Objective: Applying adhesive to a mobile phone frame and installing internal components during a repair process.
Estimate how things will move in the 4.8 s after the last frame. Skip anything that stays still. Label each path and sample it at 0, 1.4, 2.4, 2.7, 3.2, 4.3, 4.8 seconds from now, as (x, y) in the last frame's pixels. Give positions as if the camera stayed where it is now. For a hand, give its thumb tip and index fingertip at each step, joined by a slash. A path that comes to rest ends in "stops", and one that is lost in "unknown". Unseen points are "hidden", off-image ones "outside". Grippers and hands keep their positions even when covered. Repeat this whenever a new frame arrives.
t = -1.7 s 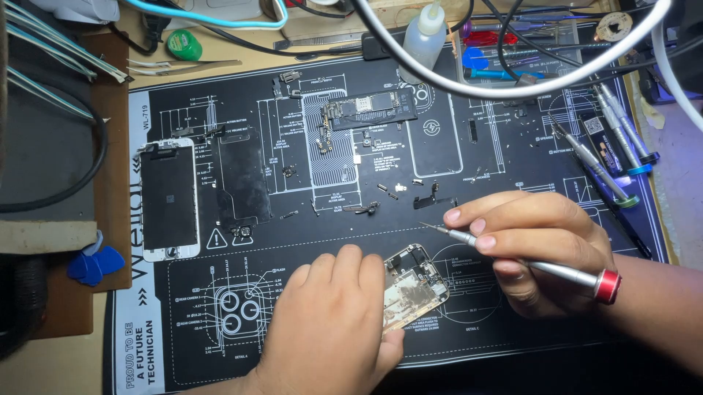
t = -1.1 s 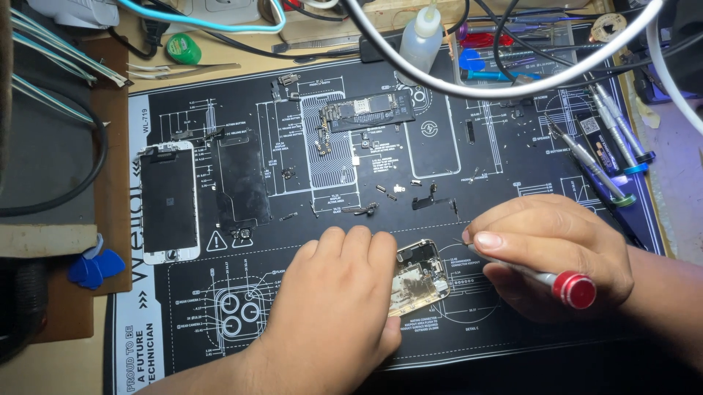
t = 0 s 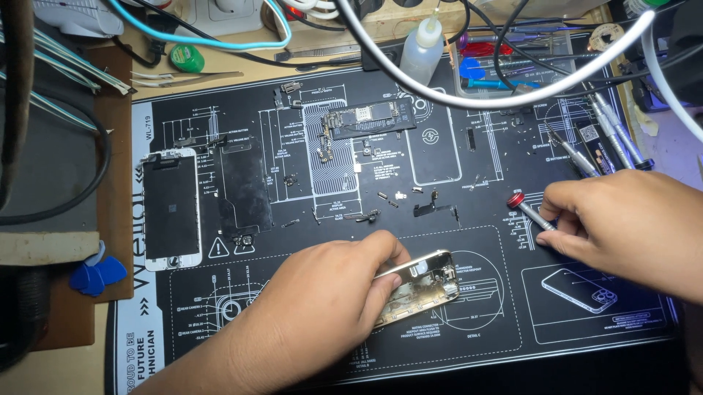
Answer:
gold phone frame: (393, 294) (407, 310) (403, 306) (402, 306) (403, 304) (451, 280) (454, 296)
silver screwdriver with red cap: (545, 225) (563, 192) (681, 190) (641, 175) (616, 160) (609, 164) (609, 164)
left hand: (392, 279)/(395, 272) (389, 281)/(402, 230) (387, 277)/(403, 230) (388, 279)/(402, 228) (389, 279)/(402, 226) (390, 250)/(406, 223) (386, 263)/(395, 266)
right hand: (548, 241)/(562, 230) (562, 202)/(565, 196) (657, 192)/(647, 217) (619, 180)/(638, 177) (601, 162)/(625, 150) (449, 262)/(430, 252) (448, 275)/(421, 268)

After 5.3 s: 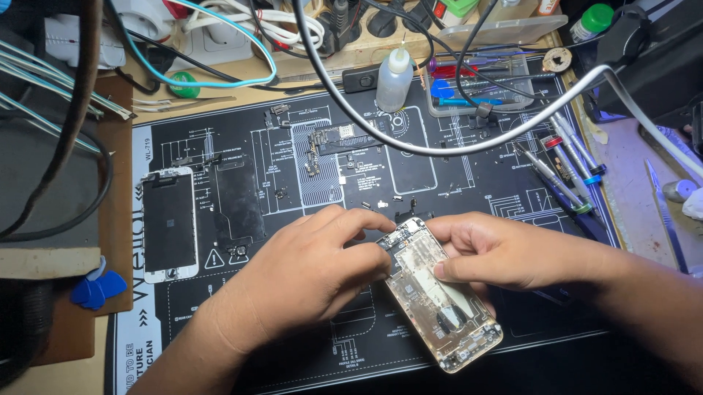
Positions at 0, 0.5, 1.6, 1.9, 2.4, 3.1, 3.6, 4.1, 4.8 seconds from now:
gold phone frame: (439, 295) (442, 297) (444, 307) (429, 300) (402, 297) (401, 291) (398, 295) (405, 291) (392, 297)
translucent needle-tip squeeze bottle: (393, 81) (393, 81) (393, 81) (393, 81) (393, 81) (393, 81) (392, 83) (441, 217) (423, 289)
left hand: (376, 274)/(377, 269) (385, 275)/(377, 269) (383, 362)/(415, 259) (383, 338)/(390, 270) (365, 339)/(358, 284) (362, 347)/(353, 291) (367, 316)/(354, 304) (378, 326)/(363, 317) (375, 315)/(373, 305)
right hand: (428, 279)/(411, 275) (429, 279)/(412, 278) (432, 285)/(403, 286) (424, 283)/(416, 282) (415, 272)/(406, 259) (401, 136)/(417, 76) (384, 94)/(408, 80) (450, 233)/(434, 183) (432, 305)/(411, 283)

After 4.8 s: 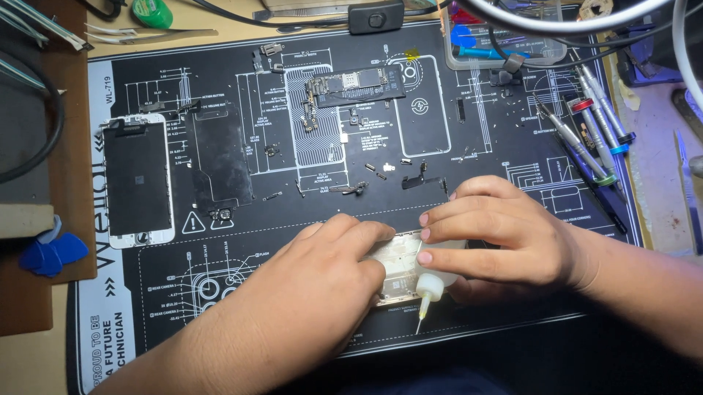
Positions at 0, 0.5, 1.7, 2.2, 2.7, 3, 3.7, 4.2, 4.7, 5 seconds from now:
gold phone frame: (395, 270) (395, 270) (405, 272) (376, 206) (372, 225) (377, 215) (383, 202) (373, 200) (367, 195) (366, 195)
translucent needle-tip squeeze bottle: (444, 261) (446, 251) (493, 225) (541, 176) (510, 168) (513, 165) (552, 120) (528, 136) (530, 133) (535, 131)
left hand: (377, 289)/(374, 278) (373, 288)/(369, 277) (407, 294)/(407, 247) (361, 203)/(361, 172) (373, 225)/(355, 171) (375, 220)/(352, 139) (381, 210)/(353, 130) (374, 214)/(353, 146) (367, 211)/(342, 139) (367, 210)/(342, 141)
right hand: (447, 280)/(423, 254) (448, 279)/(434, 246) (494, 259)/(493, 202) (561, 203)/(520, 134) (539, 182)/(498, 143) (536, 171)/(499, 141) (584, 99)/(531, 105) (534, 143)/(509, 118) (529, 142)/(510, 115) (535, 141)/(517, 111)

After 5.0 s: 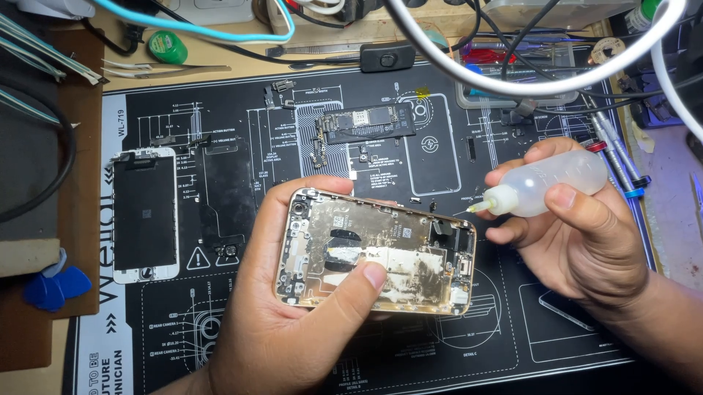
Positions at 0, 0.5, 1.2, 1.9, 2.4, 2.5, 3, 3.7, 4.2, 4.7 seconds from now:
gold phone frame: (376, 252) (374, 250) (373, 247) (373, 246) (381, 244) (384, 250) (423, 268) (427, 281) stops
translucent needle-tip squeeze bottle: (549, 183) (550, 188) (563, 202) (568, 200) (611, 184) (615, 176) (615, 170) (600, 165) (594, 172) (590, 174)
left hand: (377, 268)/(352, 195) (376, 268)/(351, 192) (376, 263)/(358, 193) (372, 255)/(359, 190) (327, 221)/(355, 177) (321, 217)/(354, 179) (375, 258)/(384, 206) (377, 270)/(398, 232) stops
right hand: (548, 193)/(529, 159) (539, 202)/(536, 163) (532, 224)/(561, 176) (543, 221)/(568, 170) (605, 203)/(609, 145) (611, 190)/(603, 143) (625, 174)/(580, 147) (635, 154)/(558, 159) (607, 167)/(552, 167) (599, 174)/(547, 169)

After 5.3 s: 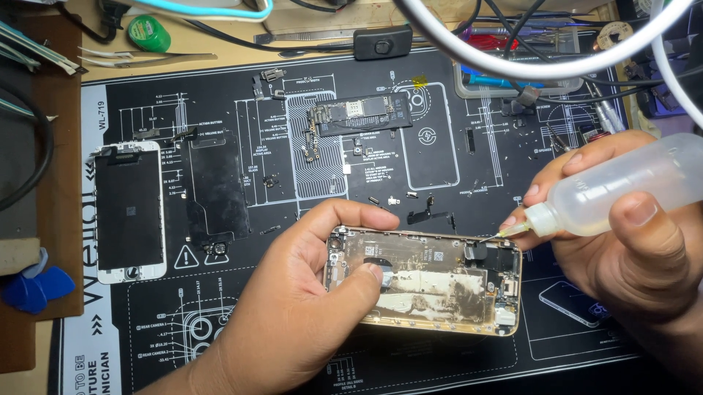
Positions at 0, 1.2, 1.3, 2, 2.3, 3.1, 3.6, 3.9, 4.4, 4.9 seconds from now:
gold phone frame: (423, 281) (416, 292) (416, 294) (416, 292) (417, 293) (407, 248) (390, 262) (394, 299) (388, 294) (392, 287)
translucent needle-tip squeeze bottle: (621, 187) (579, 169) (578, 180) (444, 83) (436, 50) stops
left hand: (377, 274)/(399, 232) (372, 283)/(401, 247) (373, 284)/(401, 247) (369, 281)/(401, 244) (366, 282)/(401, 244) (361, 249)/(377, 206) (384, 267)/(372, 224) (416, 278)/(414, 249) (409, 257)/(397, 261) (414, 266)/(411, 243)
right hand: (620, 198)/(572, 172) (613, 178)/(552, 146) (608, 199)/(556, 151) (439, 104)/(463, 56) (434, 73)/(450, 26) (487, 257)/(456, 173) (424, 278)/(404, 225) (409, 308)/(389, 262) (409, 307)/(391, 268) (409, 290)/(391, 260)

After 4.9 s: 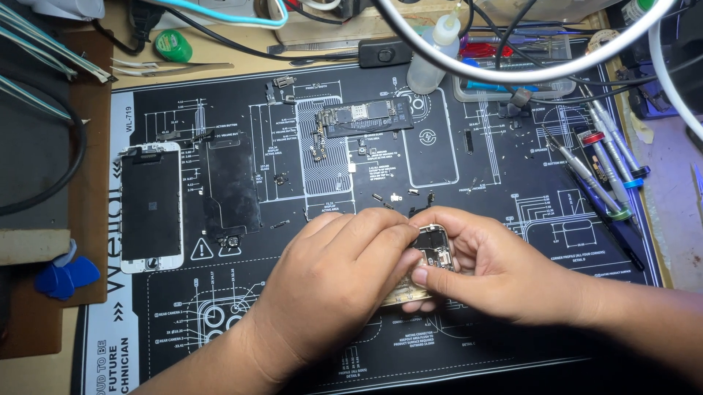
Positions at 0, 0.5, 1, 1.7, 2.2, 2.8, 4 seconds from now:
left hand: (415, 248)/(413, 229) (404, 245)/(411, 232) (411, 251)/(414, 236) (402, 249)/(411, 236) (407, 244)/(407, 243) stops

